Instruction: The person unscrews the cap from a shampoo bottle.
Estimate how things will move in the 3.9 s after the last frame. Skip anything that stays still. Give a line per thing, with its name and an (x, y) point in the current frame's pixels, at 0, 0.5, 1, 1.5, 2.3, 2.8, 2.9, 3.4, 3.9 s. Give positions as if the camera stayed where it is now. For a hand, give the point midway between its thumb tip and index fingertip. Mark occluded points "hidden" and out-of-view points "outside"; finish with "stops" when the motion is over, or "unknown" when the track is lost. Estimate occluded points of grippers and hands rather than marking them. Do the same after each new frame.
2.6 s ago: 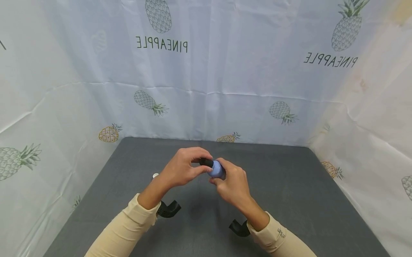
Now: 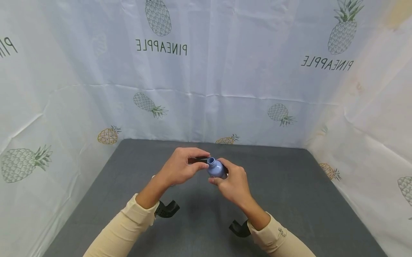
blue bottle: (217, 168) (217, 168) (216, 168) (215, 169) (212, 168) (210, 168) (210, 168) (208, 168) (207, 169)
black bottle cap: (202, 160) (201, 159) (200, 160) (199, 161) (197, 162) (195, 162) stops
left hand: (210, 163) (207, 160) (204, 160) (204, 163) (201, 164) (198, 161) stops
right hand: (211, 172) (212, 172) (211, 173) (209, 173) (207, 171) (205, 170) stops

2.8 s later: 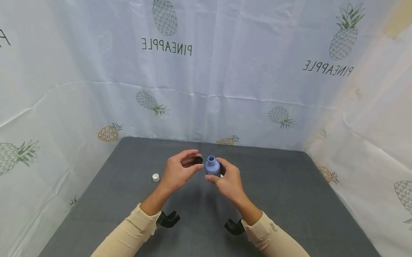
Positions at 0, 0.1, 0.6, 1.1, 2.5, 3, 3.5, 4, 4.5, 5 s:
blue bottle: (212, 167) (212, 167) (210, 167) (209, 168) (207, 170) (205, 170) stops
black bottle cap: (198, 161) (198, 161) (196, 161) (196, 162) (194, 165) (193, 165) (191, 166) (191, 168) stops

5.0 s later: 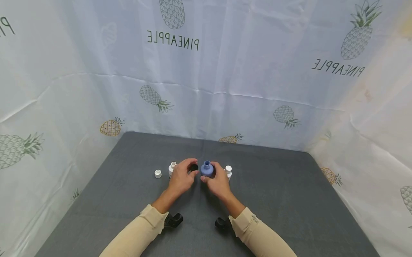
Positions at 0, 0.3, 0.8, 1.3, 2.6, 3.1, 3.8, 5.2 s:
left hand: (197, 168) (197, 167) (197, 168) (196, 170) (195, 170) (195, 171) (195, 174) (209, 166)
right hand: (204, 172) (204, 172) (204, 172) (204, 173) (204, 174) (205, 172) (205, 172) (215, 172)

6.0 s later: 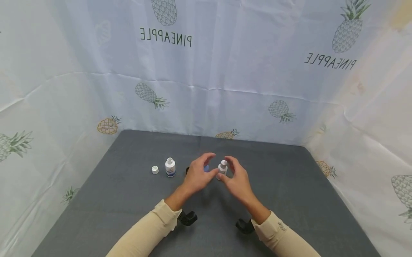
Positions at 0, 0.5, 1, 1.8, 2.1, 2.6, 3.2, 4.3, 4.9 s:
small white bottle: (222, 171) (222, 171) (222, 171) (225, 170) (227, 168) (230, 166) (232, 161) stops
white bottle cap: (224, 163) (224, 163) (224, 163) (225, 164) (226, 162) (230, 158) (230, 154) stops
left hand: (217, 164) (223, 164) (226, 163) (227, 163) (229, 161) (233, 158) (235, 153) stops
right hand: (222, 167) (227, 167) (226, 168) (222, 171) (222, 170) (225, 167) (226, 164) stops

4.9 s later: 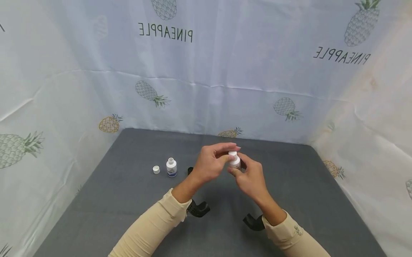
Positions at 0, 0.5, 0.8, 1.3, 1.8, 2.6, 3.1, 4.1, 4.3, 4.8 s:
left hand: (237, 152) (237, 156) (238, 155) (237, 158) (238, 158) (236, 159) (237, 159) (238, 161) stops

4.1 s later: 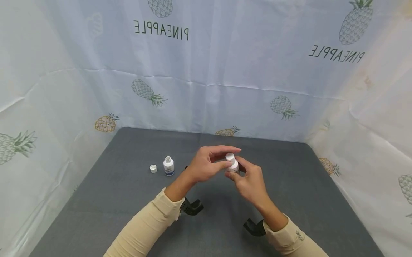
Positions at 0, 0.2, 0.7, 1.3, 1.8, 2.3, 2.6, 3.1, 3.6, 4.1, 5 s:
left hand: (235, 159) (235, 161) (235, 160) (234, 163) (234, 162) (236, 164) (235, 165) (233, 163) (235, 167) stops

